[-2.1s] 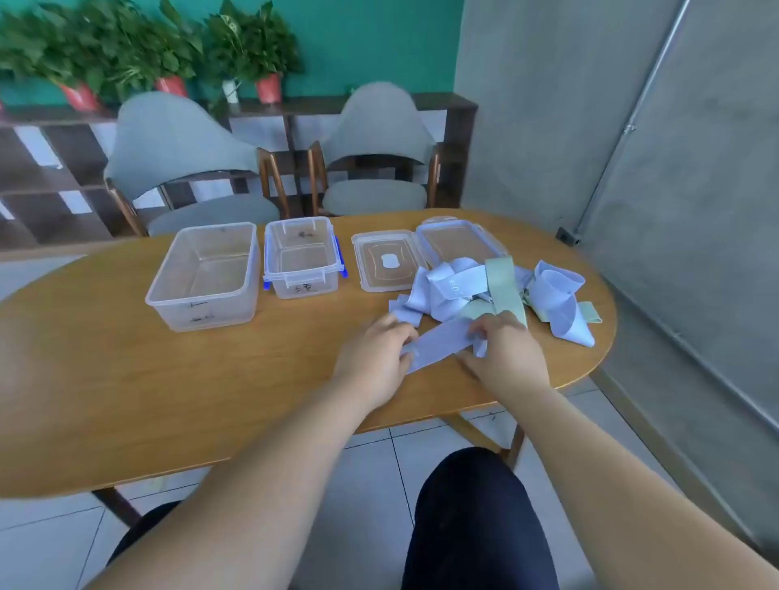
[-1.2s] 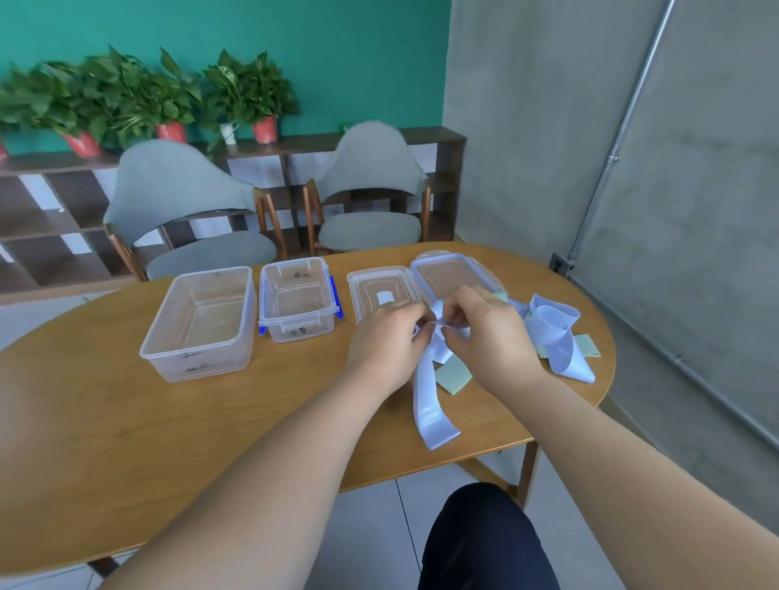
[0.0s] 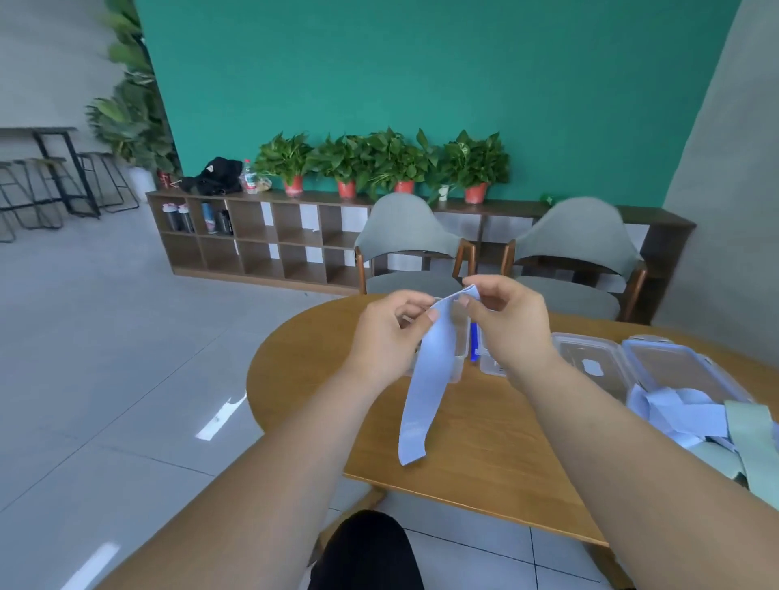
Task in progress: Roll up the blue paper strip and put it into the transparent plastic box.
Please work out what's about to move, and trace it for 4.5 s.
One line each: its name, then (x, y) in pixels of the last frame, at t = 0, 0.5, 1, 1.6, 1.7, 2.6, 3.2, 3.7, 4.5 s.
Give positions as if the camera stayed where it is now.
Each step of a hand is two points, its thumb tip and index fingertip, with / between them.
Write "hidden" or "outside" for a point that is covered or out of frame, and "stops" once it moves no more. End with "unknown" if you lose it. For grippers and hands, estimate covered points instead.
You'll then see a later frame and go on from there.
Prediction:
blue paper strip: (428, 375) (387, 370) (366, 388) (352, 405) (352, 404) (365, 403) (367, 400) stops
left hand: (432, 311)/(435, 306) (372, 324)/(371, 320) (350, 353)/(347, 350) (318, 362)/(308, 353) (314, 370)/(304, 358) (343, 409)/(353, 384) (354, 412)/(355, 385) (359, 431)/(357, 406) (366, 440)/(362, 422)
right hand: (465, 298)/(467, 282) (400, 306)/(400, 296) (374, 334)/(372, 329) (369, 371)/(369, 353) (370, 378)/(366, 361) (380, 405)/(372, 389) (381, 409)/(375, 392) (391, 430)/(385, 415) (389, 434)/(385, 424)

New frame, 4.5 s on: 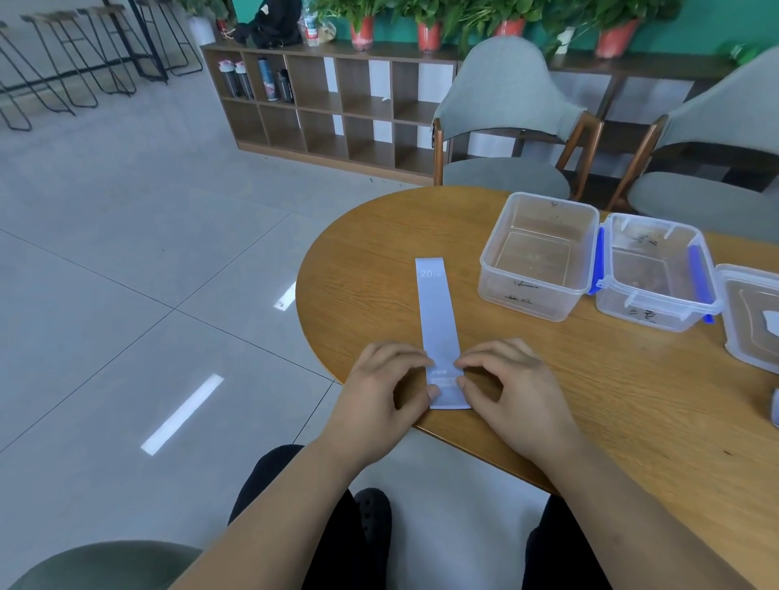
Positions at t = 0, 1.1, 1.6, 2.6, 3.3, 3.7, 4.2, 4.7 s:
left hand: (433, 386)/(430, 361) (435, 396)/(436, 390) (423, 398)/(433, 394) (431, 392)/(434, 384) (431, 389)/(437, 383) (433, 384)/(433, 385) (429, 380)/(431, 381) (427, 380)/(429, 378)
right hand: (464, 381)/(459, 367) (466, 399)/(463, 397) (468, 401)/(465, 396) (466, 394)/(464, 394) (463, 396)/(459, 392) (461, 394)/(460, 388) (462, 384)/(460, 382) (464, 385)/(461, 376)

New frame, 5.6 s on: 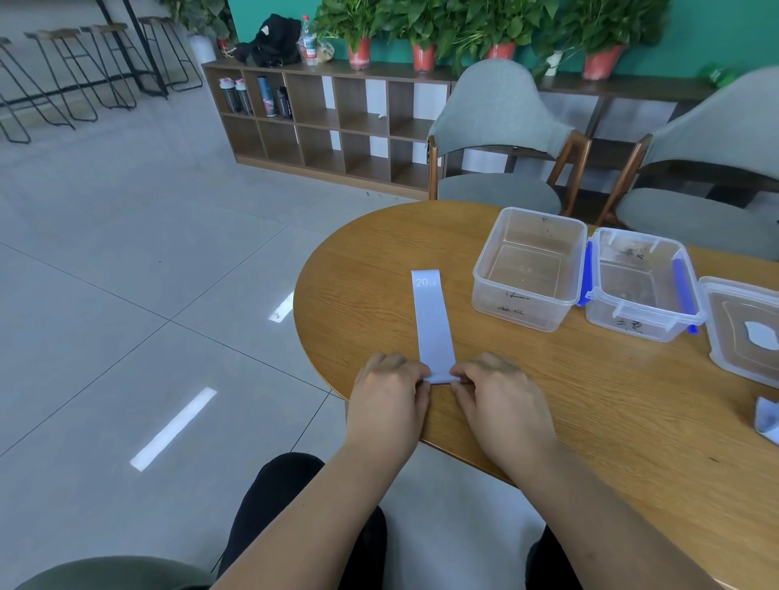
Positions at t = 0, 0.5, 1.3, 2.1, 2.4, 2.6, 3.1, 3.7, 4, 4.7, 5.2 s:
blue paper strip: (432, 330) (432, 327) (432, 322) (431, 318) (432, 317) (431, 316) (431, 314) (432, 329) (431, 329) (431, 325) (431, 323)
left hand: (421, 384)/(426, 376) (421, 376)/(425, 369) (416, 370)/(424, 357) (414, 361)/(421, 344) (417, 360)/(423, 350) (415, 357)/(422, 343) (416, 356)/(423, 345) (416, 370)/(417, 355) (417, 368)/(421, 362) (417, 359)/(422, 351) (416, 355)/(418, 346)
right hand: (458, 383)/(454, 371) (458, 372)/(454, 366) (460, 367)/(453, 353) (456, 358)/(453, 342) (455, 358)/(452, 345) (457, 355)/(454, 337) (456, 354)/(452, 339) (455, 369)/(454, 356) (456, 364)/(453, 356) (455, 359)/(452, 342) (454, 353)/(451, 337)

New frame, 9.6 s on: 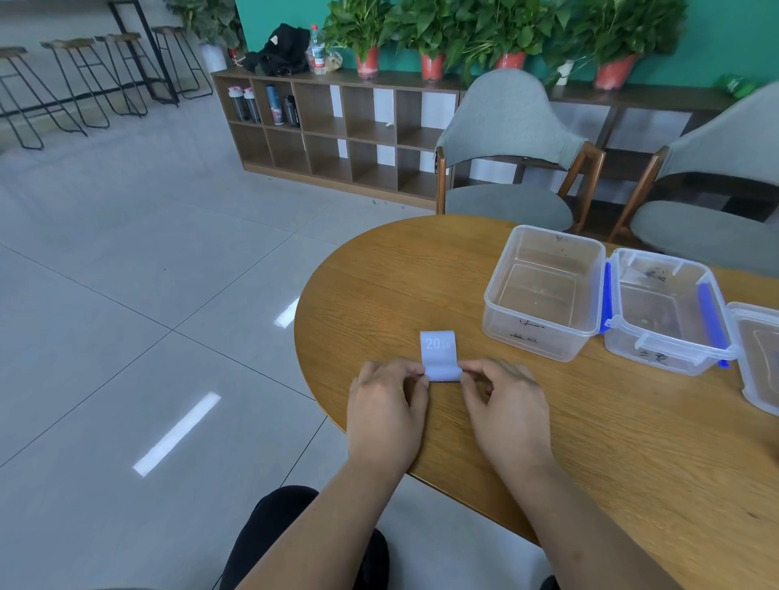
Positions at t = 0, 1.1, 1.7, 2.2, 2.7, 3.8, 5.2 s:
blue paper strip: (439, 360) (440, 365) (441, 367) (442, 368) (443, 369) (442, 371) (455, 365)
left hand: (423, 380)/(424, 372) (421, 381)/(424, 369) (425, 384)/(424, 368) (421, 382)/(423, 369) (423, 383)/(424, 367) (424, 383)/(426, 362) (442, 377)/(456, 353)
right hand: (466, 378)/(462, 366) (465, 381)/(461, 360) (462, 385)/(461, 366) (463, 378)/(464, 361) (465, 381)/(463, 361) (463, 376)/(464, 360) (452, 380)/(465, 350)

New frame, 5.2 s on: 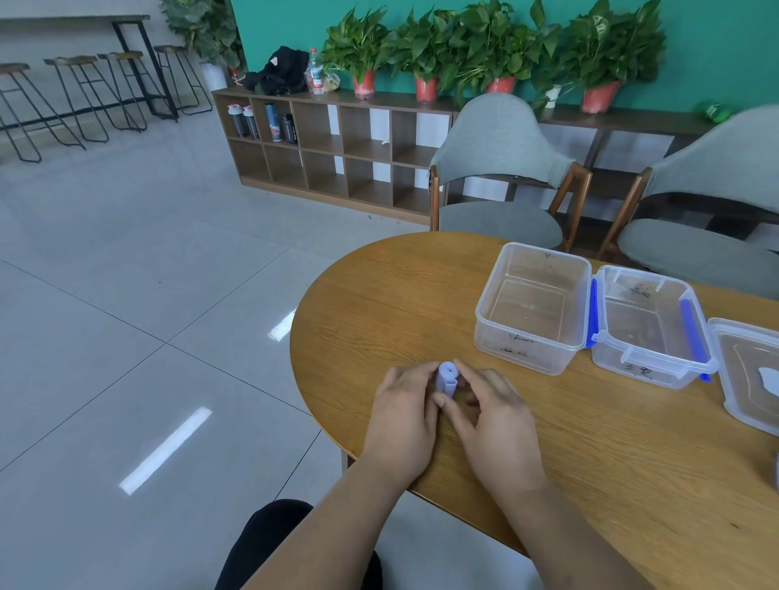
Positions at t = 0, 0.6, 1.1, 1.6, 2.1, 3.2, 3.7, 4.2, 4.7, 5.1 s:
blue paper strip: (447, 378) (447, 386) (447, 386) (452, 387) (486, 380) (507, 287) (501, 278) (496, 283) (501, 322) (493, 336)
left hand: (434, 390)/(448, 367) (454, 397)/(454, 372) (455, 399)/(449, 376) (457, 403)/(450, 372) (483, 390)/(474, 349) (514, 300)/(502, 279) (504, 290)/(494, 278) (506, 290)/(492, 278) (514, 346)/(485, 296) (506, 347)/(493, 314)
right hand: (444, 393)/(456, 363) (459, 401)/(455, 372) (462, 402)/(453, 374) (459, 401)/(455, 371) (493, 389)/(485, 364) (511, 287)/(503, 264) (496, 268)/(505, 254) (495, 274)/(495, 268) (508, 312)/(503, 305) (497, 330)/(489, 319)

